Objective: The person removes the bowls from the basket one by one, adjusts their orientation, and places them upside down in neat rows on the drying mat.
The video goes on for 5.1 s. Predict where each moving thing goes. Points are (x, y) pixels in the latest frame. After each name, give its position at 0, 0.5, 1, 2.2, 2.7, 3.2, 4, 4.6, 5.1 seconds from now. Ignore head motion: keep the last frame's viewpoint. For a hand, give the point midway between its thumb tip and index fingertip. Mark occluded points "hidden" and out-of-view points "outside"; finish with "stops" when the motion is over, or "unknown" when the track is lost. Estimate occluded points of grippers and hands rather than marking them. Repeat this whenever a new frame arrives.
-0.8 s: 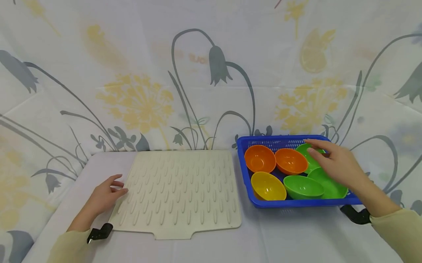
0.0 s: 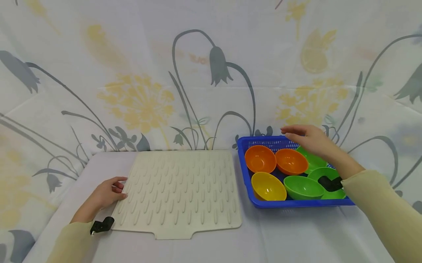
orange plastic bowl: (260, 159) (260, 159) (260, 159) (261, 159) (263, 152) (265, 155) (262, 171) (250, 186) (237, 195)
left hand: (129, 186) (129, 187) (129, 187) (129, 187) (129, 186) (129, 187) (129, 186) (156, 180) (192, 192)
right hand: (284, 133) (274, 137) (270, 146) (270, 150) (274, 144) (276, 146) (272, 159) (260, 170) (248, 178)

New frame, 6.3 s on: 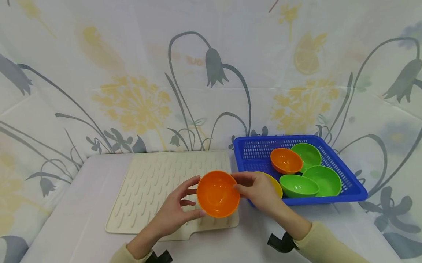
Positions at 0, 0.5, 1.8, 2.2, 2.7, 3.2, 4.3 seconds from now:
orange plastic bowl: (218, 194) (216, 194) (215, 199) (215, 198) (211, 204) (202, 194) (172, 175)
left hand: (206, 192) (205, 193) (207, 206) (204, 198) (204, 200) (199, 192) (169, 176)
right hand: (233, 181) (233, 183) (225, 186) (226, 187) (223, 189) (219, 186) (186, 173)

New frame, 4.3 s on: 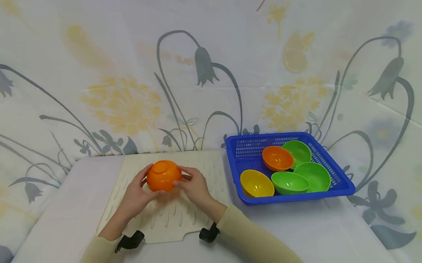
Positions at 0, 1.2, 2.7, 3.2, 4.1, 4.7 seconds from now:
orange plastic bowl: (164, 176) (144, 162) stops
left hand: (161, 177) (141, 161) stops
right hand: (178, 174) (158, 164) (164, 155) (177, 131) (229, 127) (248, 155)

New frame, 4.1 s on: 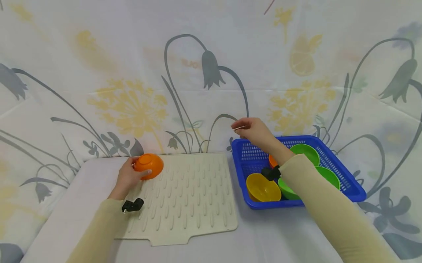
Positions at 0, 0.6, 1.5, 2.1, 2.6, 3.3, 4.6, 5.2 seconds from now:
yellow plastic bowl: (263, 188) (263, 188) (263, 188) (264, 187) (266, 182) (257, 163) (231, 187) (226, 196)
left hand: (147, 164) (147, 164) (147, 164) (147, 165) (147, 164) (147, 164) (145, 164) (160, 168)
right hand: (235, 130) (254, 158) (256, 174) (259, 174) (262, 168) (260, 151) (238, 171) (234, 178)

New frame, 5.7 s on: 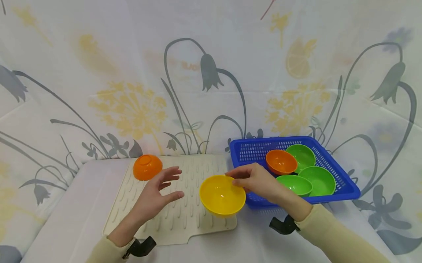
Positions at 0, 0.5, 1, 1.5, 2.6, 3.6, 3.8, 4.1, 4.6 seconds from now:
yellow plastic bowl: (223, 195) (217, 196) (212, 194) (211, 194) (205, 195) (206, 198) stops
left hand: (185, 180) (202, 195) (204, 194) (202, 194) (198, 198) stops
right hand: (230, 179) (227, 180) (224, 179) (224, 179) (220, 180) (216, 185) stops

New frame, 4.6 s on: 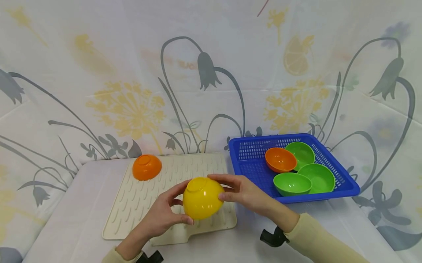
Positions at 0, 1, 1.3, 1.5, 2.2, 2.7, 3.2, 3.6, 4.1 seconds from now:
yellow plastic bowl: (203, 198) (198, 190) (196, 188) (194, 187) (188, 175) (183, 168) (181, 166) stops
left hand: (197, 196) (195, 190) (193, 188) (191, 186) (185, 176) (182, 168) (179, 165) stops
right hand: (214, 185) (210, 185) (206, 184) (205, 183) (199, 172) (193, 165) (191, 163) stops

